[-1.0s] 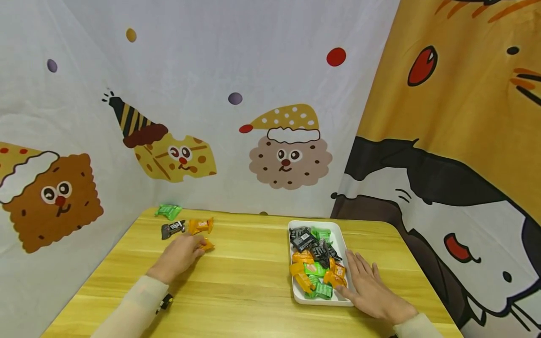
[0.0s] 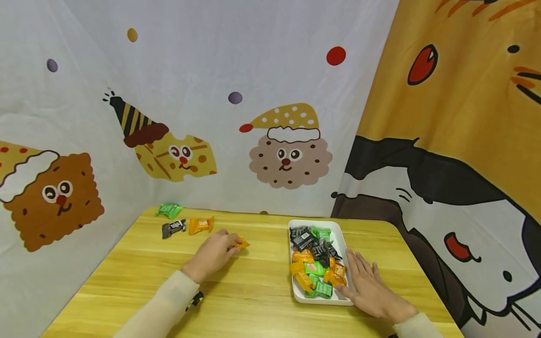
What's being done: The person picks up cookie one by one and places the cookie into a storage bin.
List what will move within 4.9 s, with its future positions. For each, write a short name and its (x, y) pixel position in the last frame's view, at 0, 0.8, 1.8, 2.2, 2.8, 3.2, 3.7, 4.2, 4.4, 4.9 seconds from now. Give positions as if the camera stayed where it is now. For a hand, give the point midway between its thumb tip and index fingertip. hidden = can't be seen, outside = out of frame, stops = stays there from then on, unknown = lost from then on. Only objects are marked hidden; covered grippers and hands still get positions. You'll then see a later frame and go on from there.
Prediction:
orange wrapped cookie: (242, 244) (276, 244) (314, 258) (322, 265) (328, 271) (329, 268) (323, 267) stops
left hand: (241, 249) (276, 250) (314, 265) (321, 270) (329, 275) (332, 270) (315, 260) (276, 242) (258, 237) (224, 229)

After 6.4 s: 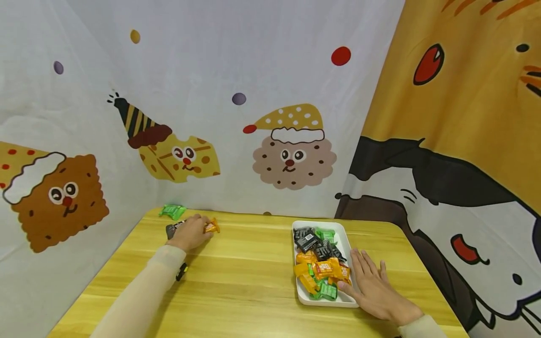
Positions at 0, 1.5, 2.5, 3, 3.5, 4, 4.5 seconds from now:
orange wrapped cookie: (211, 226) (223, 229) (266, 227) (297, 230) (321, 238) (336, 245) (338, 248)
left hand: (211, 230) (224, 232) (267, 228) (298, 232) (324, 240) (336, 246) (340, 243)

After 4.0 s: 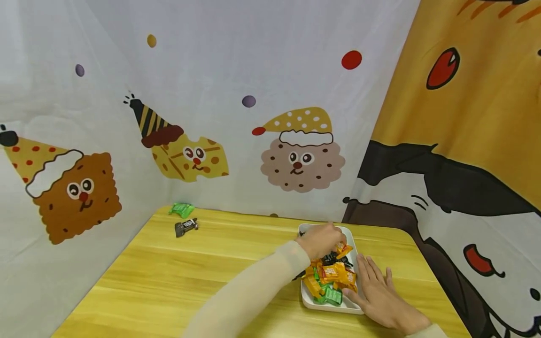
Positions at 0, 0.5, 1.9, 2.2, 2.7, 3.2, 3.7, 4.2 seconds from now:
left hand: (342, 250) (346, 247) (237, 217) (219, 218) (199, 225) (192, 230) (190, 234) (189, 234)

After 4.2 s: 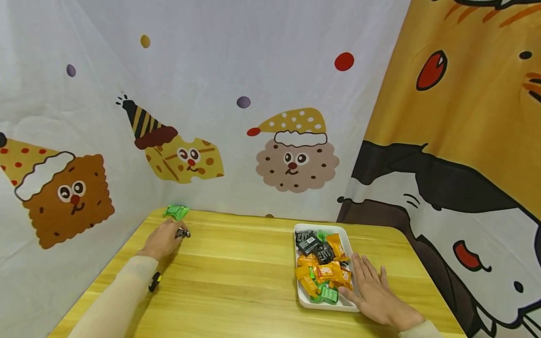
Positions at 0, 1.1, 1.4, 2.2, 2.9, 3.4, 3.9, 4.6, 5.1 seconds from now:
black wrapped cookie: (182, 233) (206, 231) (218, 234) (262, 247) (307, 262) (331, 279) (345, 288) (335, 287) (335, 287)
left hand: (184, 236) (210, 234) (222, 237) (266, 250) (312, 266) (335, 280) (350, 289) (324, 269) (291, 252)

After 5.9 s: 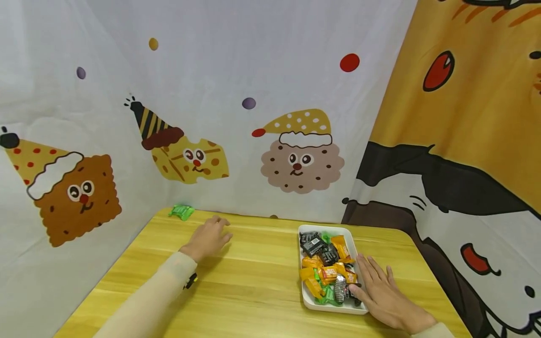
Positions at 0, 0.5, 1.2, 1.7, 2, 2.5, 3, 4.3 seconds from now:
green wrapped cookie: (182, 211) (182, 211) (182, 211) (182, 211) (182, 211) (184, 212) (189, 219) (192, 230)
left hand: (231, 231) (202, 226) (189, 221) (188, 220) (188, 220) (189, 219) (186, 225) (186, 232)

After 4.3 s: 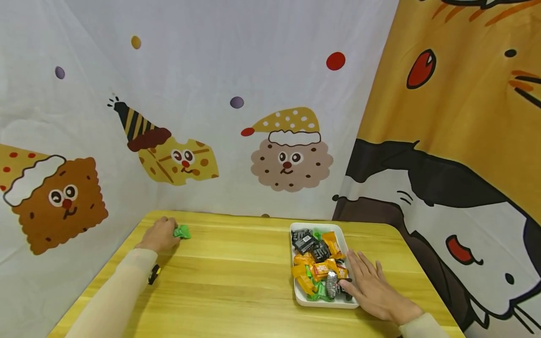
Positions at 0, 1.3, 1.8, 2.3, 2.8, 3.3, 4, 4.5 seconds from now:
green wrapped cookie: (182, 232) (191, 232) (206, 231) (227, 233) (247, 234) (264, 239) (290, 245) (306, 250)
left hand: (176, 234) (187, 233) (204, 233) (226, 234) (246, 235) (263, 240) (289, 245) (306, 249)

